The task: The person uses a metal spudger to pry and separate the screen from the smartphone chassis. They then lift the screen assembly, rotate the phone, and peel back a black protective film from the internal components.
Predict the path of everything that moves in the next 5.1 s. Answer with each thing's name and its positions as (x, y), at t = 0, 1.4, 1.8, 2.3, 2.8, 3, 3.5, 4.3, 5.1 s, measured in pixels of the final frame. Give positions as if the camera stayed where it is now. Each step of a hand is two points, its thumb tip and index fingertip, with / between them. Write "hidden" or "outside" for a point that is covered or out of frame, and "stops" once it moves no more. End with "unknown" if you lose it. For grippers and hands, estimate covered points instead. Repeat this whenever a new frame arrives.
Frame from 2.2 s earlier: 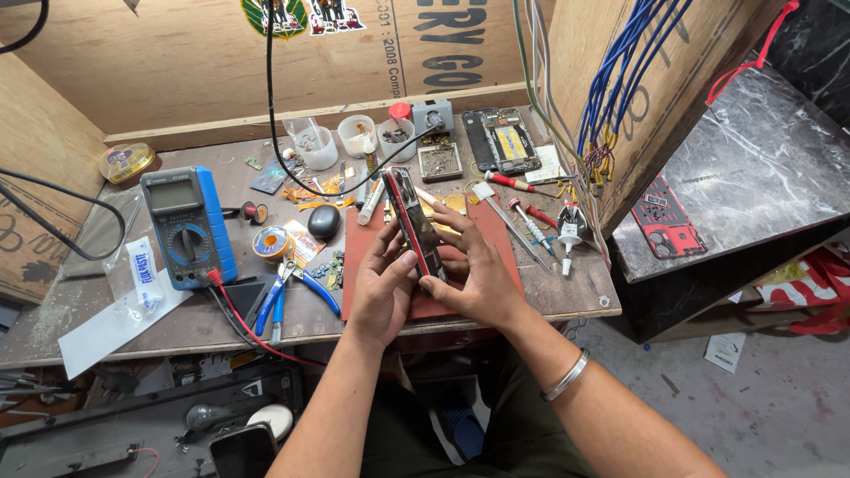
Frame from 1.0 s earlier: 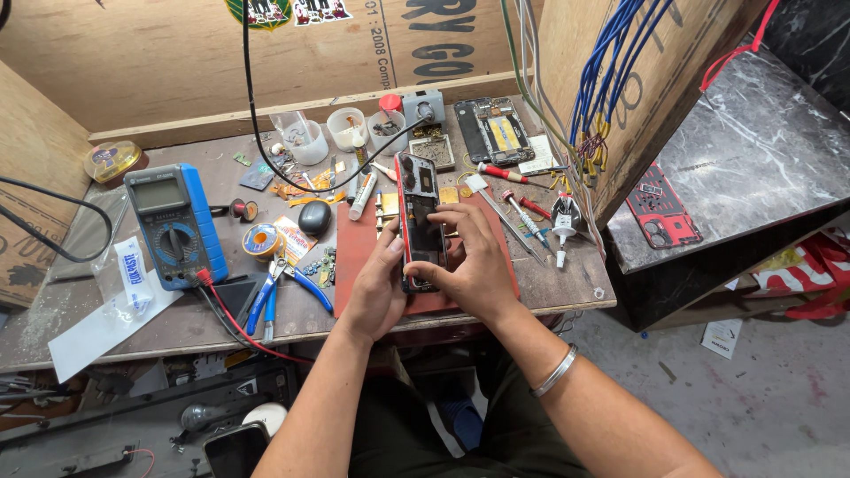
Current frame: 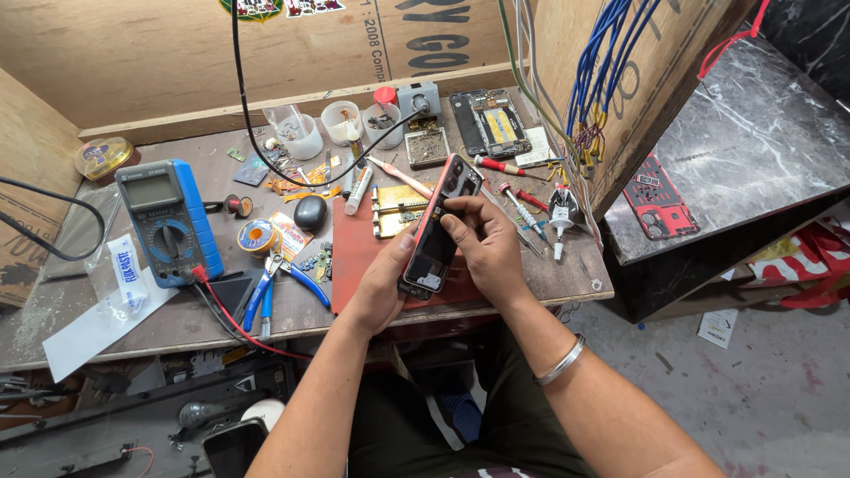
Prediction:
opened black smartphone: (433, 231) (433, 229) (414, 215) (407, 219) (400, 217) (399, 217) (394, 221) (395, 230) (395, 230)
red phone frame: (440, 226) (442, 224) (426, 210) (438, 197) (444, 188) (451, 186) (500, 197) (740, 212) (652, 186)
left hand: (407, 235)/(437, 218) (408, 235)/(439, 222) (406, 236)/(419, 212) (391, 234)/(406, 207) (379, 232)/(395, 200) (377, 231)/(396, 201) (381, 235)/(391, 197) (393, 251)/(396, 211) (393, 251)/(395, 213)
right hand: (445, 220)/(446, 210) (459, 221)/(473, 209) (430, 245)/(459, 197) (427, 257)/(453, 188) (438, 259)/(462, 182) (439, 263)/(462, 179) (473, 276)/(528, 178) (688, 267)/(781, 204) (634, 231)/(696, 157)

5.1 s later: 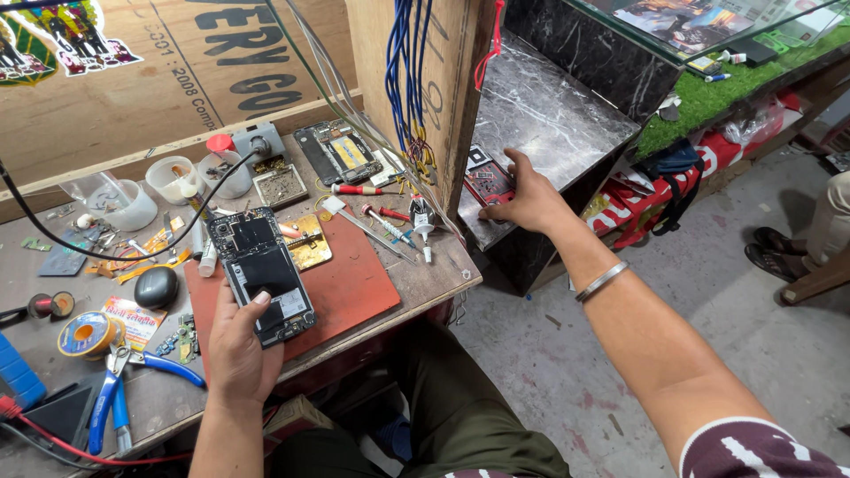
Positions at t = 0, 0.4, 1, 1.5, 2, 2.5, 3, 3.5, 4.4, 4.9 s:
opened black smartphone: (262, 275) (265, 270) (272, 269) (298, 277) (303, 287) (300, 302) (291, 311) stops
left hand: (265, 296)/(258, 258) (266, 293)/(252, 248) (253, 277)/(266, 251) (286, 286)/(290, 265) (291, 289)/(291, 267) (280, 285)/(297, 260) (269, 280)/(276, 262) (268, 281)/(271, 260) stops
right hand: (484, 218)/(512, 148) (513, 194)/(515, 195) (292, 282)/(277, 247) (307, 224)/(315, 201) (308, 232)/(322, 202) (301, 249)/(314, 229) (306, 271)/(313, 259) (303, 283)/(304, 268) (295, 280)/(295, 269) (294, 276)/(295, 267)

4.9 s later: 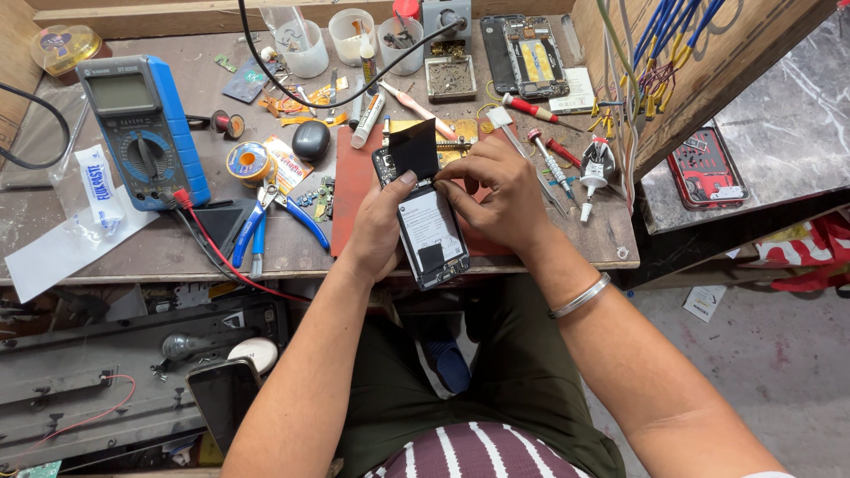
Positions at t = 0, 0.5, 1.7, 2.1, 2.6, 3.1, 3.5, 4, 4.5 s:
left hand: (410, 177)/(417, 155) (412, 178)/(423, 158) (422, 211)/(435, 191) (423, 216)/(438, 197) (415, 182)/(435, 177) (419, 181)/(423, 155) (417, 181)/(439, 172) (419, 181)/(426, 156) (419, 183)/(435, 165)

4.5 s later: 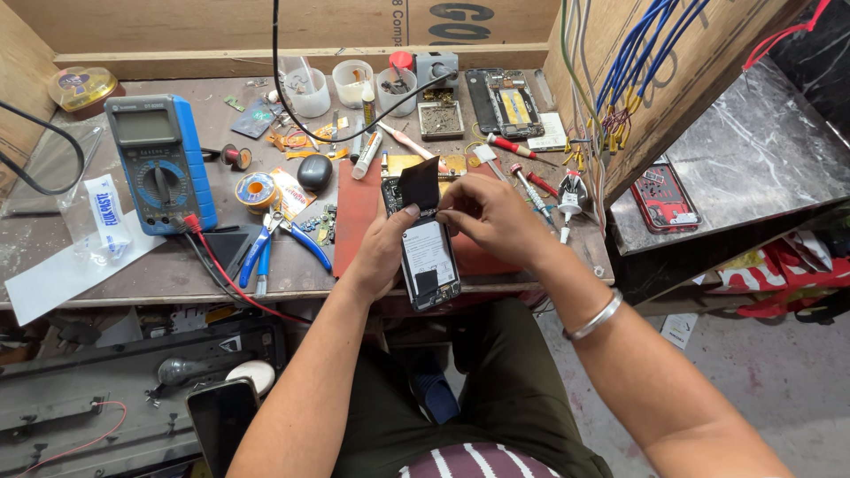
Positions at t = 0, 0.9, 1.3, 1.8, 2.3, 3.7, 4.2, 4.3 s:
left hand: (414, 210)/(428, 194) (409, 221)/(415, 200) (410, 226)/(413, 207) (412, 227)/(414, 207) (413, 226)/(417, 205) (411, 218)/(413, 194) stops
right hand: (442, 217)/(449, 210) (436, 231)/(440, 220) (432, 230)/(438, 224) (435, 240)/(446, 230) (437, 231)/(449, 230) (454, 226)/(450, 218) stops

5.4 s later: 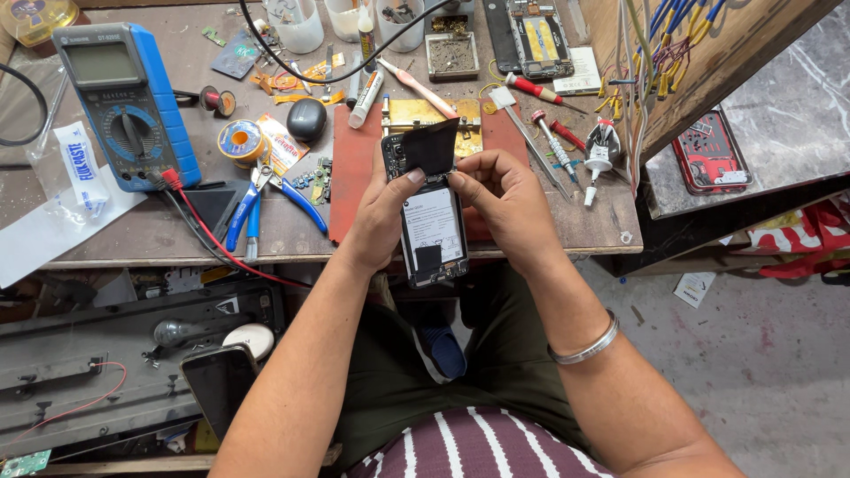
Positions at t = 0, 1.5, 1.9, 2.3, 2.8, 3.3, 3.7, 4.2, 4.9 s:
opened black smartphone: (426, 208) (428, 201) (442, 205) (444, 184) (457, 190) (449, 186) (448, 192) stops
left hand: (416, 175)/(415, 140) (381, 144)/(440, 143) (420, 134)/(429, 119) (425, 157)/(463, 133) (447, 180)/(455, 130) (438, 175)/(437, 123) (440, 182)/(440, 129) stops
right hand: (455, 178)/(458, 173) (453, 185)/(457, 149) (466, 167)/(468, 174) (480, 136)/(475, 157) (480, 139)/(473, 158) (510, 153)/(511, 168) (468, 178)/(467, 168) (455, 177)/(455, 167) (458, 176)/(459, 169)

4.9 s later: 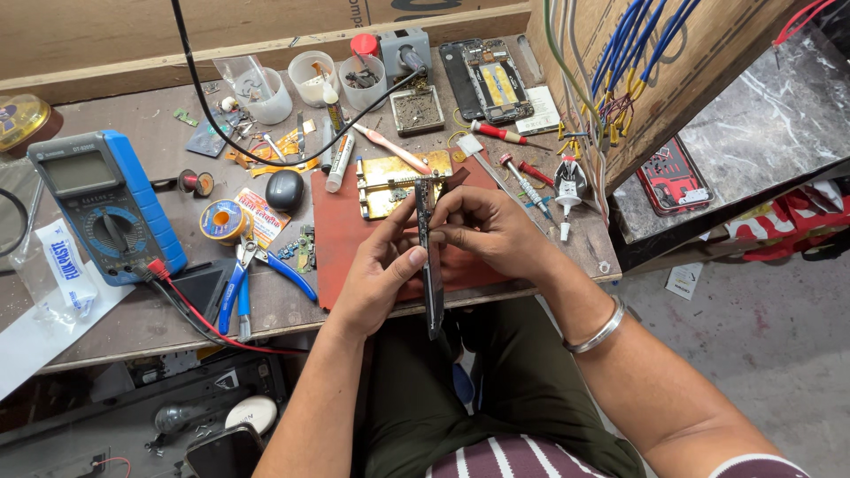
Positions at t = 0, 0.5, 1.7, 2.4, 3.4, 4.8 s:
opened black smartphone: (429, 256) (430, 257) (428, 253) (431, 260) (410, 234) (414, 229)
left hand: (422, 252)/(419, 195) (421, 253)/(419, 194) (406, 257)/(410, 197) (420, 255)/(412, 202) (392, 243)/(367, 187) (394, 229)/(382, 186)
right hand: (439, 234)/(439, 226) (438, 235)/(440, 229) (431, 248)/(433, 227) (437, 245)/(435, 239) (497, 290)/(492, 290) (592, 265)/(603, 251)

